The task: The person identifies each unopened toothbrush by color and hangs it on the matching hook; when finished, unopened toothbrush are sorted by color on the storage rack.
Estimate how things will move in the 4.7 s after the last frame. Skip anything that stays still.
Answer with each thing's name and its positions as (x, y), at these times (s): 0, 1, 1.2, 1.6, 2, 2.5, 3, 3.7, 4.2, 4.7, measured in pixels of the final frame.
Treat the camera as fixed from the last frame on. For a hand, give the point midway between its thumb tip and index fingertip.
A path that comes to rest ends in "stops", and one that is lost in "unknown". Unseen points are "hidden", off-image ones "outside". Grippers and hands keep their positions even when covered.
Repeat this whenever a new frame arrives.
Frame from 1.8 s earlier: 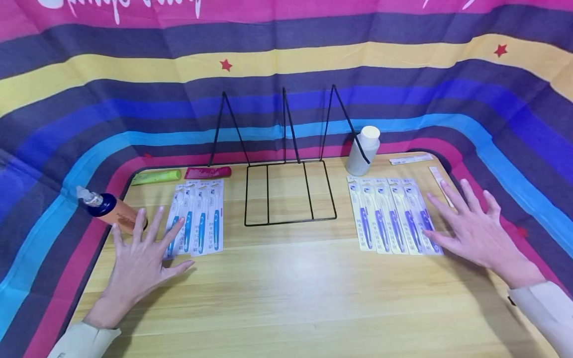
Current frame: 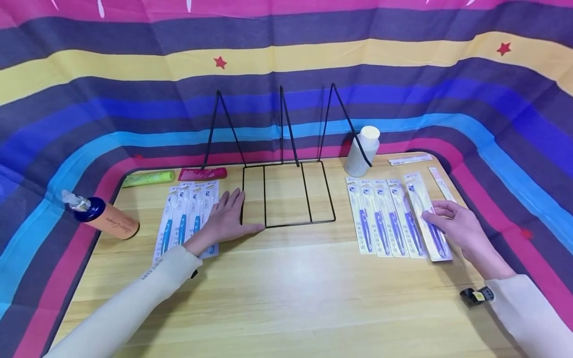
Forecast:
purple toothbrush pack: (428, 217) (326, 201) (305, 204) (289, 191) (276, 155) (272, 131) stops
right hand: (427, 210) (334, 214) (318, 214) (303, 198) (290, 162) (285, 133) (301, 135) (384, 170) (414, 203) (413, 216)

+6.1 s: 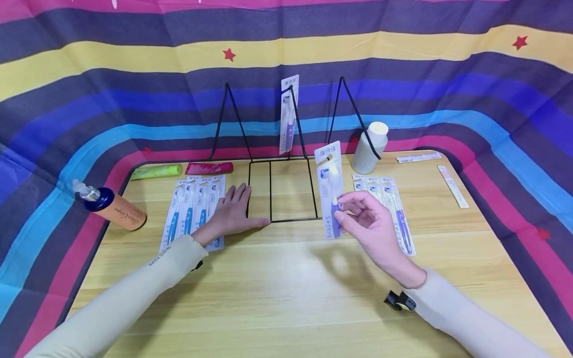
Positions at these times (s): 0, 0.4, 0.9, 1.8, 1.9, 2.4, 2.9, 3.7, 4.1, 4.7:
purple toothbrush pack: (331, 190) (307, 186) (293, 153) (290, 128) stops
purple toothbrush pack: (400, 216) (400, 216) (400, 216) (400, 216) (400, 216) (400, 216) (398, 216) (406, 216) (392, 208) (336, 195)
right hand: (339, 210) (318, 201) (305, 164) (317, 146) (330, 148) (385, 166) (403, 205) (409, 215) (395, 214) (342, 214)

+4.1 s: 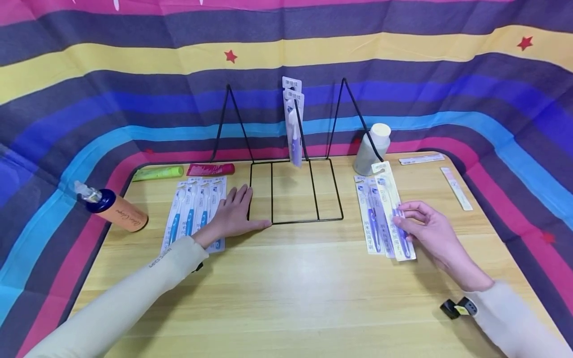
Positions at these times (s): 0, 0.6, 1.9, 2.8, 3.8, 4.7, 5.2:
purple toothbrush pack: (394, 211) (337, 199) (298, 150) (292, 115) stops
purple toothbrush pack: (382, 218) (382, 218) (382, 218) (382, 218) (388, 219) (373, 213) (335, 191)
right hand: (397, 216) (344, 216) (309, 163) (366, 171) (395, 221) (379, 225) (341, 217)

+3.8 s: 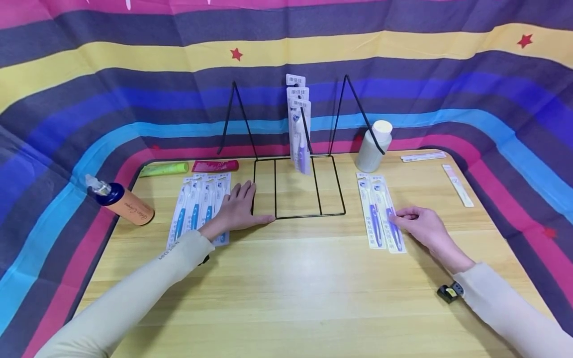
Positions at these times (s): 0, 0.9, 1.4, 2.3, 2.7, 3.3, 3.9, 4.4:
purple toothbrush pack: (389, 215) (374, 208) (336, 186) (304, 155) (301, 122) stops
purple toothbrush pack: (372, 212) (372, 212) (372, 212) (372, 212) (372, 212) (369, 212) (370, 219) (331, 192)
right hand: (396, 217) (380, 219) (342, 211) (311, 174) (331, 174) (376, 205) (372, 217) (337, 212)

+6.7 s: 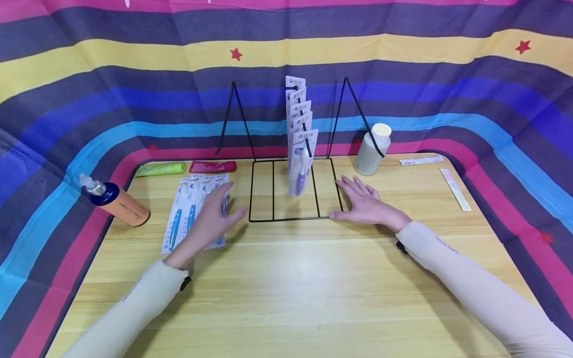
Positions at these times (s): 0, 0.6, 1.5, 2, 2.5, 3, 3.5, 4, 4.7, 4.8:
blue toothbrush pack: (176, 214) (175, 215) (177, 179) (219, 190) (230, 157) (237, 121) (241, 116) stops
blue toothbrush pack: (191, 210) (191, 210) (191, 210) (191, 210) (191, 210) (191, 210) (191, 210) (192, 211) (182, 207) (179, 201)
left hand: (237, 196) (168, 208) (170, 188) (209, 207) (224, 175) (230, 134) (210, 146) (184, 198) (172, 204) (169, 202)

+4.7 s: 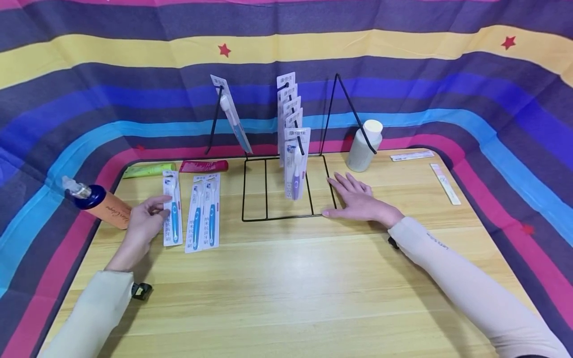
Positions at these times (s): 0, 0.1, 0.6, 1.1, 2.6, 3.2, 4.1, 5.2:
blue toothbrush pack: (172, 209) (169, 203) (174, 169) (203, 189) (227, 127) stops
blue toothbrush pack: (196, 215) (196, 215) (196, 215) (196, 215) (196, 215) (196, 215) (181, 214) (188, 180)
left hand: (162, 205) (159, 203) (165, 177) (196, 210) (205, 150) (187, 186) (181, 209) (180, 195)

